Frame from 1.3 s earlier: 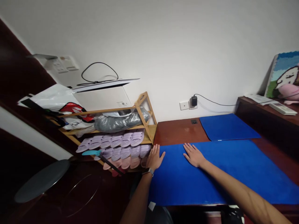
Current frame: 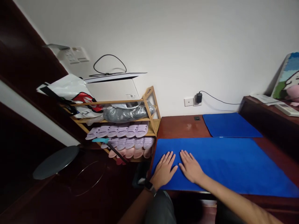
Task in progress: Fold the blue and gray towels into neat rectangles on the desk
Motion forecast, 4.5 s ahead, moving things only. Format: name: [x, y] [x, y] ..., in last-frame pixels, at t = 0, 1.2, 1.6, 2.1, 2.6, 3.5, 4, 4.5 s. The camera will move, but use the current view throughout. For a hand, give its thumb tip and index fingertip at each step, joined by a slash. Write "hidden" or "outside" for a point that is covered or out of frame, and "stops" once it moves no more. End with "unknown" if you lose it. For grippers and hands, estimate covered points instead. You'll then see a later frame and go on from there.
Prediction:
blue towel: [215, 164] [215, 164] [215, 164] [215, 164] [215, 164] [215, 164] [218, 161] [198, 167]
left hand: [176, 166]/[176, 154] [179, 148]/[178, 140] [168, 148]/[166, 140] [172, 144]/[171, 137] [170, 144]/[169, 137] [292, 202]/[284, 193] outside/[298, 194] [224, 167]/[220, 167]
right hand: [179, 163]/[179, 152] [194, 148]/[194, 140] [248, 145]/[250, 139] [196, 144]/[195, 136] [239, 145]/[239, 139] [252, 142]/[247, 139] unknown

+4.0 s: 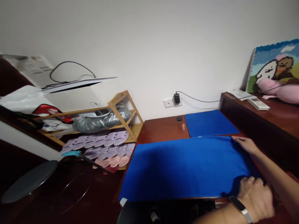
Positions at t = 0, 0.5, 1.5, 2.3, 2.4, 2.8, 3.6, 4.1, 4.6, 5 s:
blue towel: [187, 168] [156, 180] [150, 177] [146, 174] [138, 168] [145, 188] [125, 209] [166, 174] [169, 172] [169, 172]
left hand: [274, 203]/[267, 194] [184, 177]/[182, 177] [117, 207]/[122, 205] [97, 185]/[99, 185] [83, 178]/[85, 176] [57, 172]/[64, 167] [62, 186]/[65, 182] [135, 153]/[137, 151] [163, 150]/[164, 143] [152, 162]/[149, 156]

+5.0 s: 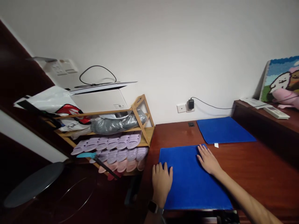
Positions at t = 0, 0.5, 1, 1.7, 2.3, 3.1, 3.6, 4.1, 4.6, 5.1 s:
blue towel: [192, 176] [188, 170] stops
left hand: [171, 165]/[167, 160] [181, 157]/[178, 148] [175, 152]/[173, 145] [172, 152]/[169, 145] [170, 151]/[169, 143] [171, 154]/[168, 147] [169, 153]/[166, 146] [202, 159]/[197, 150] [169, 162]/[165, 154] [177, 162]/[175, 152]
right hand: [196, 154]/[197, 146] [201, 153]/[203, 145] [200, 150]/[202, 143] [202, 151]/[204, 144] [201, 151]/[203, 144] [201, 151]/[203, 144] [202, 154]/[203, 146] [203, 156]/[203, 148] [204, 157]/[203, 149] [203, 159]/[204, 151]

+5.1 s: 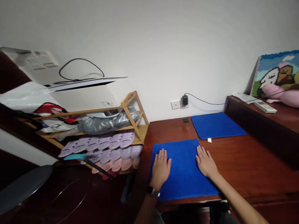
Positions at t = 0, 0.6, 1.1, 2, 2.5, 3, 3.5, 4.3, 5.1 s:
left hand: [172, 159]/[169, 150] [162, 166]/[158, 156] [160, 166]/[157, 156] [170, 171]/[166, 160] [161, 174]/[158, 162] [163, 167]/[160, 156] [186, 171]/[182, 159] [176, 174]/[174, 160] [157, 182]/[153, 169]
right hand: [196, 156]/[197, 148] [197, 156]/[198, 148] [199, 166]/[200, 155] [200, 167]/[201, 156] [201, 173]/[202, 162] [199, 167]/[199, 156] [200, 170]/[200, 159] [202, 178]/[202, 164] [203, 175]/[202, 162]

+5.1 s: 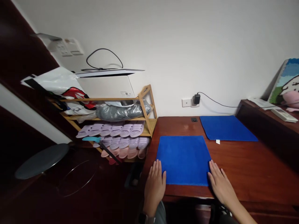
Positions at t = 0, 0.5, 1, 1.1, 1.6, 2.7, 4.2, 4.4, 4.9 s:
left hand: [164, 172]/[161, 159] [164, 171]/[161, 159] [184, 159]/[181, 150] [199, 159]/[195, 149] [166, 158]/[162, 149] [184, 150]/[181, 142] [175, 146]/[173, 139] [164, 146]/[163, 138] [177, 145]/[175, 138]
right hand: [208, 172]/[208, 161] [203, 160]/[204, 152] [204, 160]/[204, 152] [204, 161]/[204, 152] [204, 162]/[205, 153] [201, 152]/[203, 145] stops

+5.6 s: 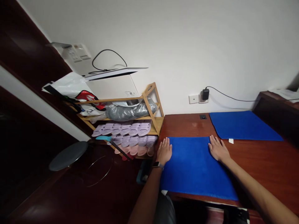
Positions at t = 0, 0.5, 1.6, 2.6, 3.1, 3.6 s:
blue towel: [194, 166] [194, 166] [194, 166] [194, 166] [194, 166] [208, 178]
left hand: [170, 145]/[169, 138] [201, 153]/[198, 143] [170, 159]/[170, 149] [165, 171]/[164, 159] [163, 193]/[167, 183] unknown

